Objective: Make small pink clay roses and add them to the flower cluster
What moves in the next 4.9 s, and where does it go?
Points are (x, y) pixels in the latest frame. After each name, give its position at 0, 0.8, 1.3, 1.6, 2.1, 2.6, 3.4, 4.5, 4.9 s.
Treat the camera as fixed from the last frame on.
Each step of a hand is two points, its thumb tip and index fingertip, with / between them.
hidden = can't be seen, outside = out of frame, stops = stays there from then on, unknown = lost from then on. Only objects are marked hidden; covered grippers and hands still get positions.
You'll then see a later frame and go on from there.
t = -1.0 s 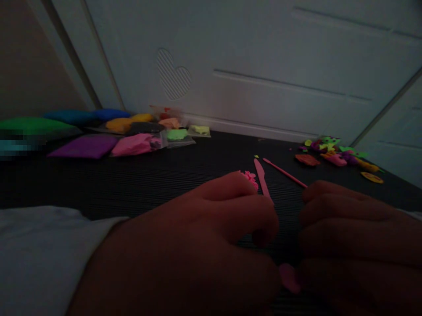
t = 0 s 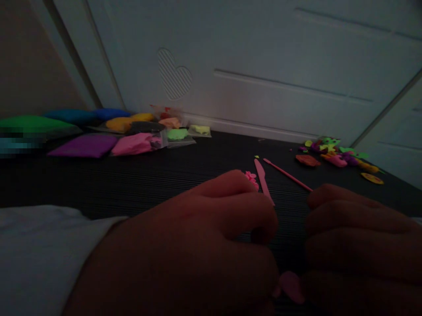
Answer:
pink clay petal piece: (288, 287) (289, 282) (289, 284) (289, 285) (285, 289) (263, 281) (265, 285) (274, 284) (275, 283)
left hand: (262, 252)/(258, 284) (267, 251)/(274, 285) (280, 260)/(287, 289) (272, 280)/(264, 294) (276, 285)/(281, 291) (220, 266)/(257, 303) (231, 270)/(263, 296) (248, 264)/outside (248, 265)/(262, 314)
right hand: (308, 297)/(307, 309) (295, 293)/(300, 303) (310, 297)/(295, 295) unknown

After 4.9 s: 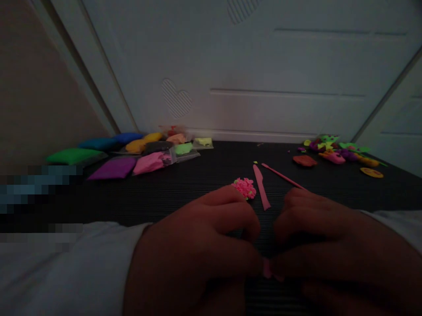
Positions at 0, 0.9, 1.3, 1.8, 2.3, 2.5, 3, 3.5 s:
left hand: (246, 255)/(259, 292) (272, 269)/(277, 265) (251, 259)/(256, 294) (252, 264)/(250, 295) (251, 261)/(259, 290) (262, 263)/(255, 286) (257, 261)/(255, 291) (248, 271)/(276, 286)
right hand: (292, 276)/(272, 284) (287, 269)/(272, 285) (293, 272)/(279, 291) (292, 273)/(276, 289) (288, 271)/(271, 285) (288, 275)/(273, 289) (291, 271)/(280, 286) (290, 262)/(274, 279)

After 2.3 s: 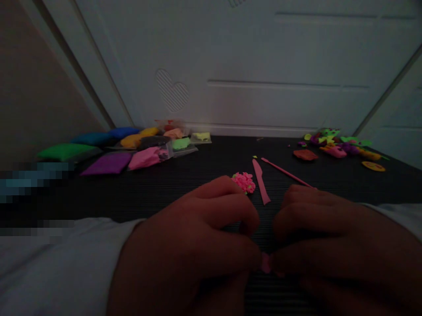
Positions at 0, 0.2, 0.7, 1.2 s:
left hand: (249, 256)/(257, 286) (260, 258)/(254, 282) (256, 257)/(253, 287) (246, 267)/(276, 282)
right hand: (288, 266)/(270, 280) (288, 270)/(272, 284) (291, 266)/(279, 282) (290, 257)/(273, 274)

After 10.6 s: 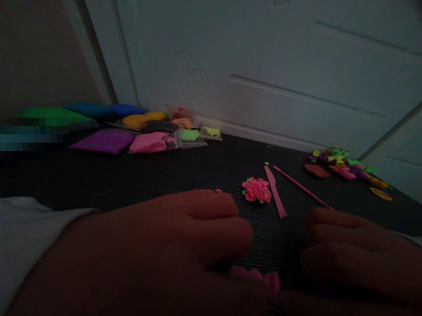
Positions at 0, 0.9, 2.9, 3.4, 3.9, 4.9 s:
pink clay petal piece: (258, 281) (255, 282) hidden hidden (253, 284) (249, 280)
left hand: (245, 306)/(255, 294) (234, 275)/(236, 296) (232, 235)/(204, 252) unknown
right hand: (299, 315)/(286, 305) (294, 315)/(272, 294) (269, 227)/(264, 244) (260, 213)/(262, 224) (315, 263)/(282, 289) (291, 306)/(257, 305)

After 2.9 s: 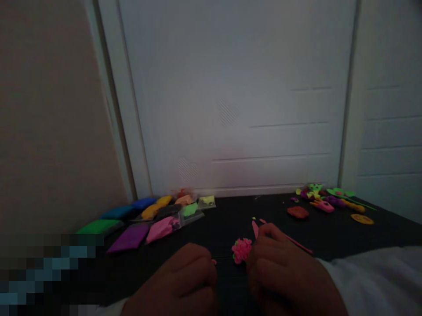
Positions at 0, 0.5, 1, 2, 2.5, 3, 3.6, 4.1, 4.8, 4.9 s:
right hand: (246, 285)/(251, 307) (243, 275)/(252, 287) (281, 311)/outside outside outside unknown

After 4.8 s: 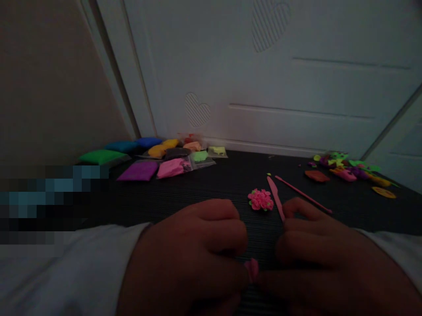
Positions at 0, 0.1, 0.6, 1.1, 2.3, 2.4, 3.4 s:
pink clay petal piece: (252, 269) (252, 271) (249, 270) (246, 264) (256, 265) (257, 263) (272, 235)
left hand: (243, 273)/(235, 297) (243, 268)/(235, 294) (246, 257)/(231, 293) (234, 250)/(232, 293) (235, 256)/(238, 284) (232, 248)/(240, 272) (279, 251)/(271, 240)
right hand: (277, 298)/(249, 285) (280, 293)/(249, 283) outside/(244, 283) outside/(235, 286) (264, 262)/(263, 274) (263, 259)/(264, 271) (262, 237)/(278, 248)

